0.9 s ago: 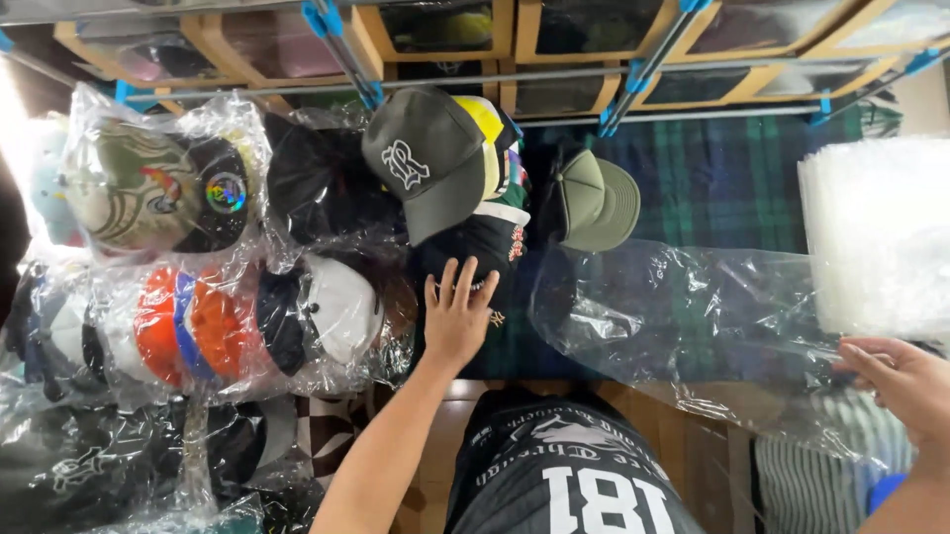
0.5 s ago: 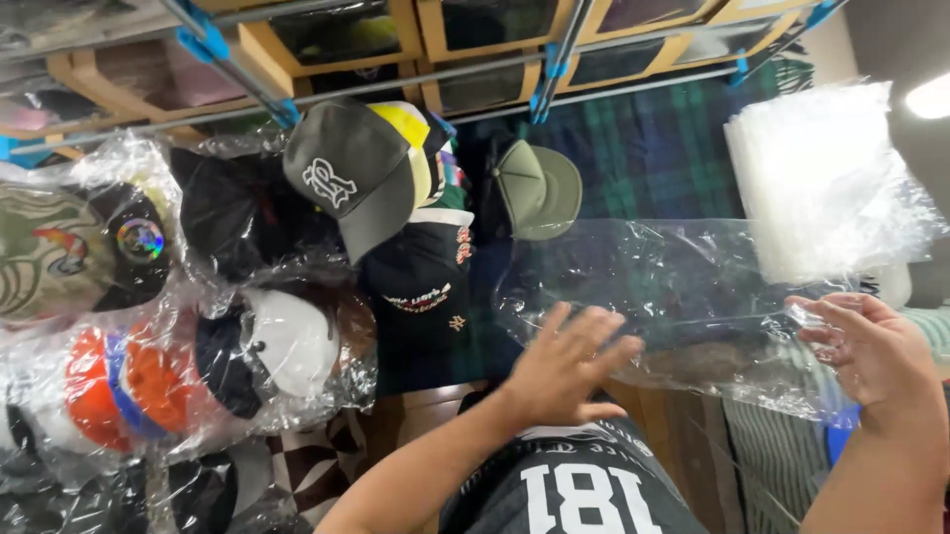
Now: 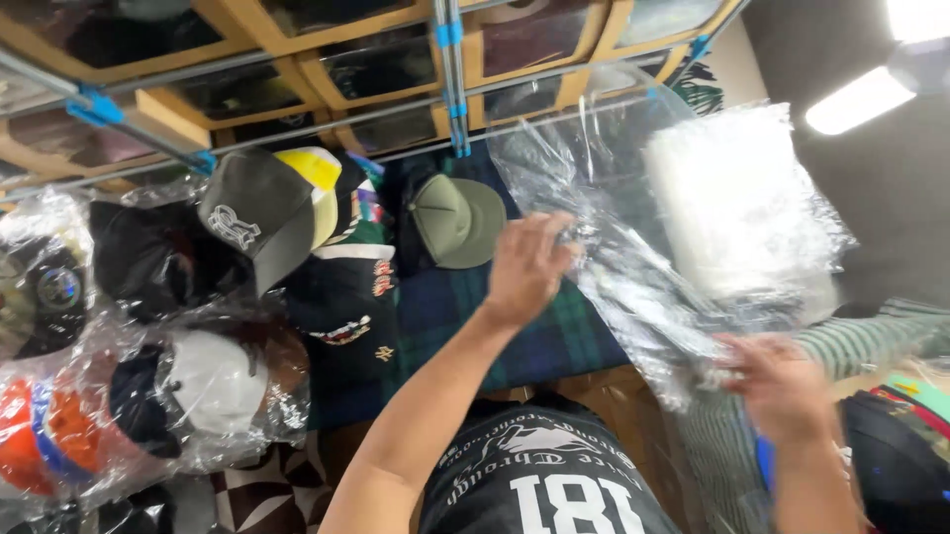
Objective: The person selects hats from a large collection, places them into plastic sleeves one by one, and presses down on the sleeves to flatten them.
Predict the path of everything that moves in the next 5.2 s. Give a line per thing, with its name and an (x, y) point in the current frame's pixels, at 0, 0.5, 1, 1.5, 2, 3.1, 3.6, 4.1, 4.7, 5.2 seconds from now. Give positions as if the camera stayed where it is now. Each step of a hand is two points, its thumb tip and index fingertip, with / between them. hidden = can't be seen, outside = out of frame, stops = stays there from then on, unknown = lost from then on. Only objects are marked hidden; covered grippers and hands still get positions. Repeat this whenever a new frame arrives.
clear plastic sleeve: (631, 252) (567, 255) (564, 257) (574, 248) (589, 253) (568, 232) (562, 247) (564, 246) (571, 244) (568, 238)
left hand: (568, 249)/(573, 247) (525, 304)/(503, 272) (571, 255)/(562, 215) (586, 119)/(581, 119) (569, 285)/(554, 235) (505, 277)/(498, 277) (524, 291)/(500, 263) (558, 293)/(555, 225) (561, 280)/(556, 218) (558, 282)/(557, 215)
right hand: (742, 342)/(742, 347) (652, 339)/(674, 347) (643, 324)/(652, 325) (654, 327)/(662, 326) (649, 285)/(641, 254) (636, 272)/(636, 275) (618, 270)/(636, 239) (577, 266)/(582, 222) (573, 253)/(581, 209) (548, 254)/(552, 205)

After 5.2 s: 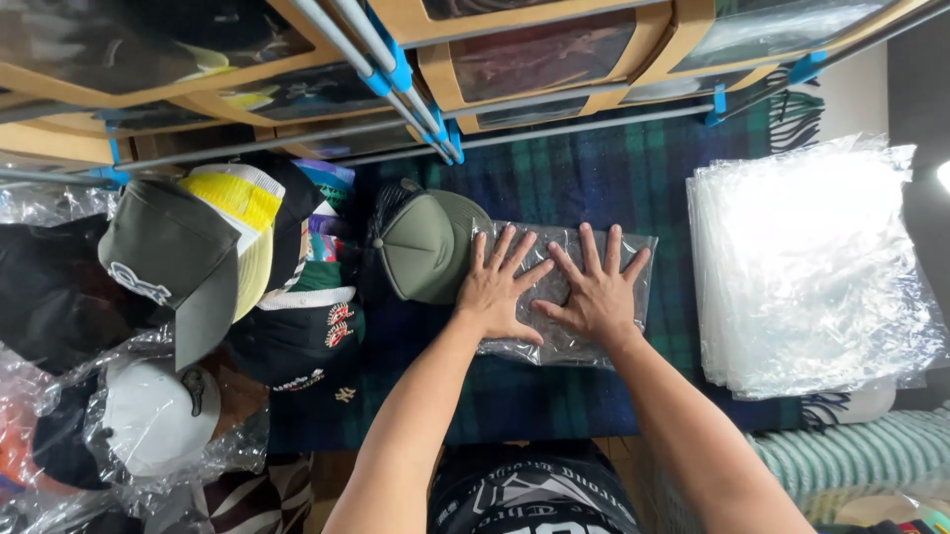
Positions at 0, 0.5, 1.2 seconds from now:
left hand: (540, 348)/(553, 263) (538, 346)/(553, 262) (514, 372)/(535, 287)
right hand: (535, 308)/(549, 246) (558, 342)/(575, 268) (561, 345)/(586, 267)

